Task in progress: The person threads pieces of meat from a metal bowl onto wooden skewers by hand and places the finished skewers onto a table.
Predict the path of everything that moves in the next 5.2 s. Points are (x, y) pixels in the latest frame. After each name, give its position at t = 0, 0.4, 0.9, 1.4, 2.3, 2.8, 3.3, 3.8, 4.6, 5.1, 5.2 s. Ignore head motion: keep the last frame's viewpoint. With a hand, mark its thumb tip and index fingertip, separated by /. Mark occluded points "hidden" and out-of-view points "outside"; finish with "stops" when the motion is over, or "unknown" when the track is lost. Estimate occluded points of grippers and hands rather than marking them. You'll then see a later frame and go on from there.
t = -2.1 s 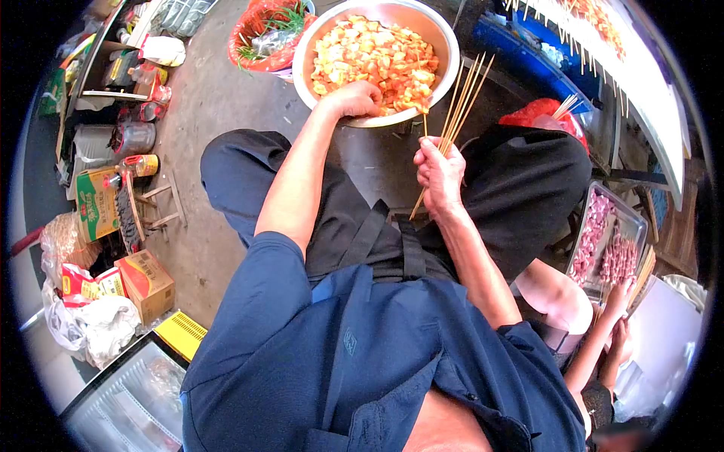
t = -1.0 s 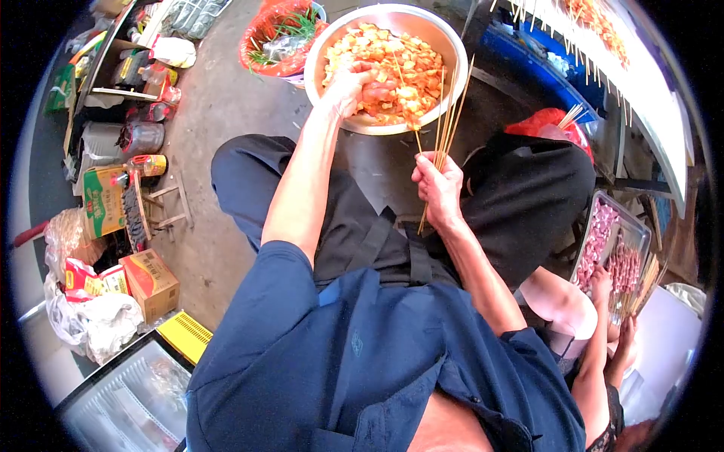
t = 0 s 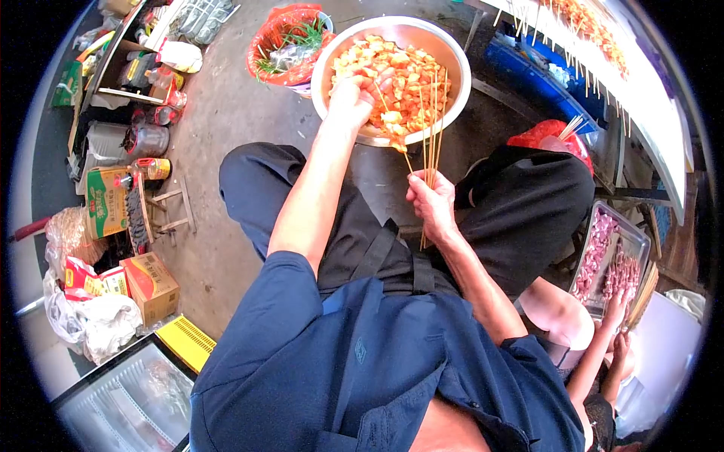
bundle of wooden skewers: (431, 158) (433, 160) (434, 158) (435, 157) (440, 155) (447, 150) (444, 146) (447, 140) (425, 146) (431, 148) (435, 147)
wooden skewer with meat: (393, 124) (394, 125) (393, 124) (396, 124) (402, 126) (414, 115) (410, 110) (401, 97) (590, 32) (614, 62) (616, 65)
orange marinated meat piece: (371, 79) (372, 79) (370, 78) (374, 78) (390, 97) (411, 102) (406, 93) hidden hidden hidden hidden
left hand: (367, 75)/(368, 63) (370, 74)/(365, 62) (367, 69)/(363, 58) (370, 69)/(366, 56) (392, 91)/(395, 85) (413, 102)/(414, 94) (408, 99)/(405, 87) (417, 105)/(411, 87) (607, 25)/(605, 23) (628, 52)/(621, 50) (631, 53)/(623, 51)

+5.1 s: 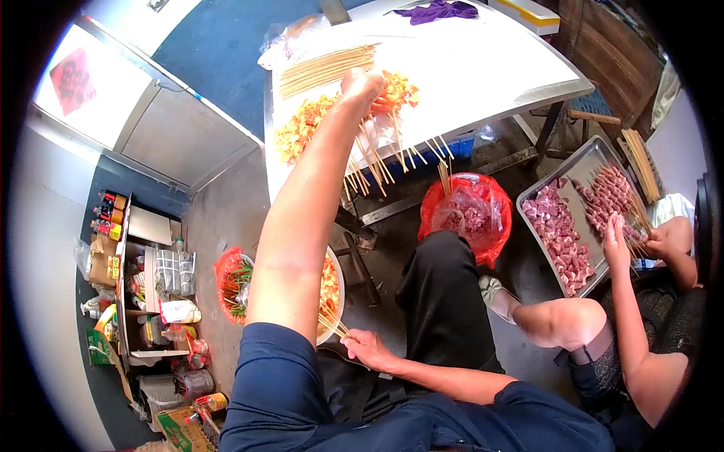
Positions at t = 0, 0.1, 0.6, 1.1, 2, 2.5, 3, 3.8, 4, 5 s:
bundle of wooden skewers: (337, 329) (339, 326) (358, 308) (364, 315) (361, 319) (358, 322) (358, 322) (357, 324) (356, 324) (349, 330)
wooden skewer with meat: hidden hidden hidden (339, 304) (337, 309) (334, 312) (333, 313) (331, 314) (329, 315) (323, 327)
orange marinated meat piece: hidden hidden hidden hidden hidden hidden hidden (316, 319) (305, 309) (295, 309)
left hand: (385, 81)/(383, 87) (383, 83)/(381, 89) (250, 244)/(250, 241) (330, 315)/(331, 315) (324, 326)/(327, 324) (322, 327)/(327, 322) (322, 326)/(329, 322) (322, 325)/(324, 321) (305, 310)/(307, 304) (296, 309)/(292, 294)
right hand: (343, 341)/(349, 348) (346, 338)/(350, 346) (357, 329)/(359, 326) (358, 329)/(362, 328) (357, 330)/(358, 331) (354, 333)/(355, 334) unknown

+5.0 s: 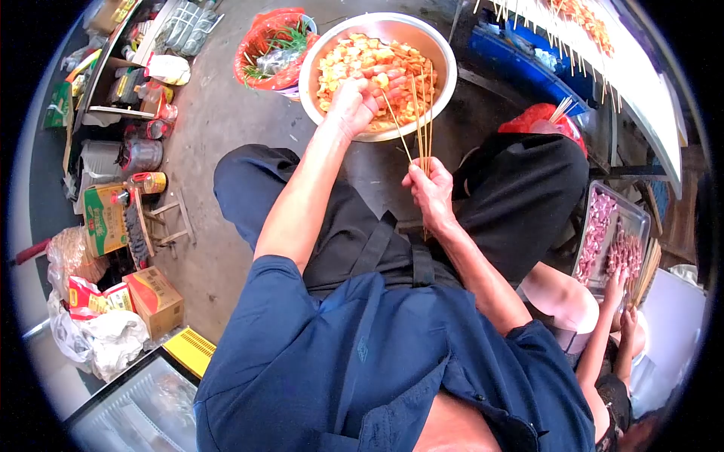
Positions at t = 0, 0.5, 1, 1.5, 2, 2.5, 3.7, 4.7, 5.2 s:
bundle of wooden skewers: (425, 150) (426, 151) (428, 152) (430, 154) (431, 150) (430, 144) (424, 135) (423, 147) (434, 129)
wooden skewer with meat: (397, 127) (398, 125) (400, 126) (400, 134) (398, 129) (398, 126) (400, 107) (407, 105) (409, 90)
orange marinated meat piece: (374, 86) (383, 82) (384, 83) (383, 93) (381, 93) (377, 90) (398, 102) (409, 108) (411, 100)
left hand: (379, 86)/(383, 68) (381, 81)/(380, 72) (386, 82)/(382, 71) (385, 93)/(389, 86) (383, 92)/(381, 86) (377, 88)/(378, 83) (399, 98)/(401, 91) (412, 111)/(400, 101) (416, 103)/(405, 98)

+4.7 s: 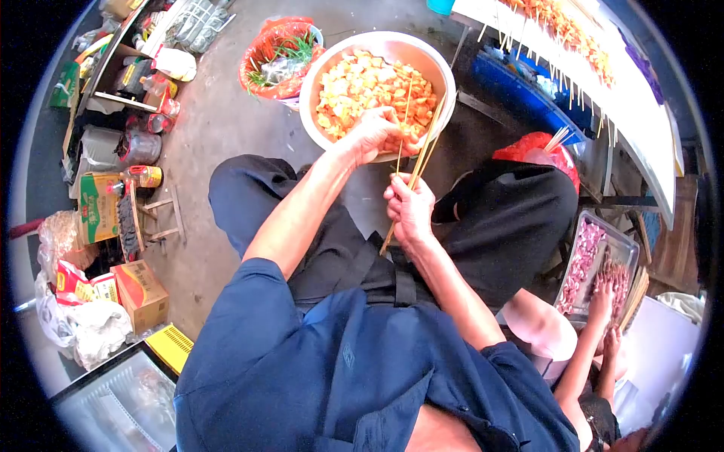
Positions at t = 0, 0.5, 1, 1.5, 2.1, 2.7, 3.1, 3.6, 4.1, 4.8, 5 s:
bundle of wooden skewers: (415, 172) (427, 155) (433, 149) (460, 158) (448, 171) (429, 174) (422, 172) stops
wooden skewer with meat: (403, 129) (406, 115) (408, 114) (442, 114) (423, 136) (398, 141) (389, 141) stops
orange marinated meat piece: (405, 132) (407, 125) (408, 123) (441, 116) (423, 142) (400, 151) (392, 152) stops
orange marinated meat piece: hidden hidden hidden hidden (387, 106) (365, 94) (370, 88) (369, 92) stops
left hand: (407, 135)/(397, 124) (412, 128)/(402, 122) (412, 122)/(401, 115) (396, 142)/(402, 135) (392, 109)/(395, 115) (363, 88)/(373, 83) (376, 89)/(398, 91) (364, 86)/(372, 79) (364, 87)/(364, 75) stops
right hand: (396, 176)/(395, 177) (405, 158)/(404, 159) (408, 156)/(409, 158) (437, 157)/(436, 159) (425, 181)/(423, 182) (409, 188)/(407, 190) (403, 191)/(403, 193) stops

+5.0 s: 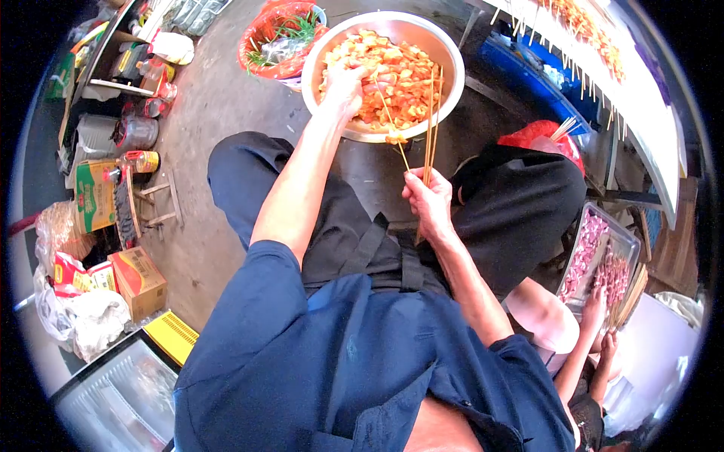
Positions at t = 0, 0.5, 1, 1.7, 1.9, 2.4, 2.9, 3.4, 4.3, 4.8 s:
bundle of wooden skewers: (430, 154) (432, 159) (434, 165) (428, 153) (431, 148) (449, 153) (444, 157) (439, 158) (427, 158) (428, 157)
wooden skewer with meat: (391, 124) (396, 128) (397, 136) (400, 115) (402, 105) (424, 108) (417, 116) (413, 119) (391, 119) (392, 122)
orange marinated meat piece: (396, 138) (399, 139) (399, 146) (400, 127) (402, 118) (423, 117) (417, 126) (415, 129) (395, 133) (395, 135)
orange marinated meat piece: (371, 70) (380, 77) (388, 91) (400, 105) (402, 100) (423, 105) (417, 113) (413, 115) (391, 121) (392, 122)
orange marinated meat piece: hidden hidden hidden hidden hidden hidden hidden (378, 87) (372, 67) (374, 71)
left hand: (371, 66)/(365, 52) (381, 76)/(375, 62) (388, 87)/(384, 74) (403, 104)/(391, 100) (402, 94)/(397, 89) (387, 119)/(381, 113) (392, 127)/(389, 121) (390, 96)/(391, 88) (371, 66)/(370, 52) (372, 69)/(368, 56)
right hand: (408, 173)/(408, 176) (408, 175)/(408, 177) (406, 183)/(405, 184) (402, 163)/(402, 165) (407, 152)/(407, 154) (423, 157)/(422, 158) (419, 163)/(418, 165) (417, 165)/(416, 168) (405, 172)/(404, 175) (406, 173)/(405, 176)

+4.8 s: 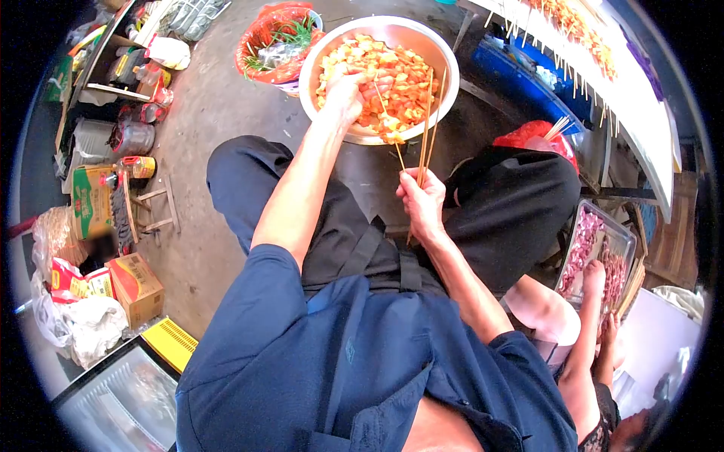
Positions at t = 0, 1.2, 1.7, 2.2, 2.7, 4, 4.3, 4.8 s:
bundle of wooden skewers: (425, 158) (430, 158) (432, 147) (453, 152) (453, 155) stops
wooden skewer with meat: (389, 124) (398, 121) (400, 111) (432, 107) (431, 112) (427, 114) stops
orange marinated meat piece: (393, 137) (400, 131) (404, 122) (431, 118) (431, 122) (427, 125) stops
orange marinated meat piece: (389, 124) (398, 119) (402, 111) (432, 105) (431, 110) (427, 112) stops
orange marinated meat piece: (371, 75) (390, 102) (396, 94) (431, 90) (431, 95) (427, 98) stops
left hand: (370, 72)/(365, 60) (397, 104)/(393, 99) (399, 98)/(395, 84) (390, 100)/(388, 96) (388, 132)/(384, 125) (385, 84)/(385, 76) (390, 88)/(391, 77) (392, 75)/(388, 70)
right hand: (404, 174)/(403, 177) (405, 165)/(404, 169) (409, 156)/(408, 158) (427, 154)/(426, 156) (429, 157)/(429, 158) (427, 160)/(425, 163) stops

